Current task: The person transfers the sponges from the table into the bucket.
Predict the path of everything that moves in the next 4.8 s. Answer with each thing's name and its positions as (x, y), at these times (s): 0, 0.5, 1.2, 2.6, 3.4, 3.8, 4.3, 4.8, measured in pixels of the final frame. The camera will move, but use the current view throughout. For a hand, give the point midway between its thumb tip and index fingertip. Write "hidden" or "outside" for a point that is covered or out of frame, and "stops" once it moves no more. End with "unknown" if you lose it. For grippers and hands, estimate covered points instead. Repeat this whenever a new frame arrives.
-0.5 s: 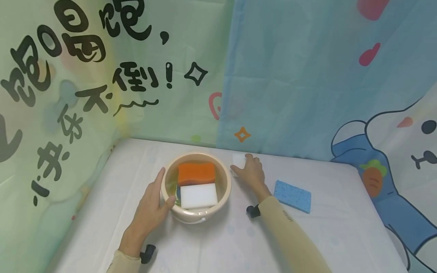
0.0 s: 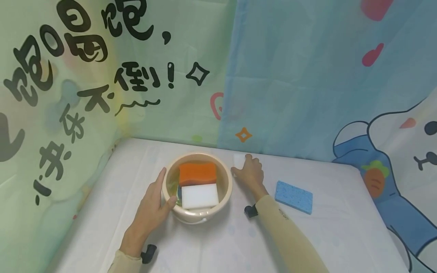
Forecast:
white rectangular sponge: (240, 162) (239, 163) (239, 157) (195, 192) (198, 195) stops
right hand: (253, 160) (254, 160) (253, 154) (213, 189) (227, 187) (232, 186) (242, 181) (265, 178)

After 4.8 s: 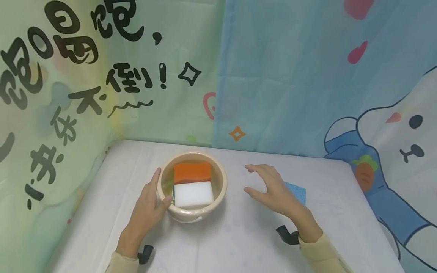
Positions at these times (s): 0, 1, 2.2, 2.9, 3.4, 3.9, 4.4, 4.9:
blue rectangular sponge: (294, 193) (294, 193) (283, 191) (273, 191) (263, 183) (247, 173) (209, 171) (189, 173)
right hand: (258, 175) (296, 184) (293, 186) (283, 185) (275, 178) (259, 168) (225, 167) (203, 171)

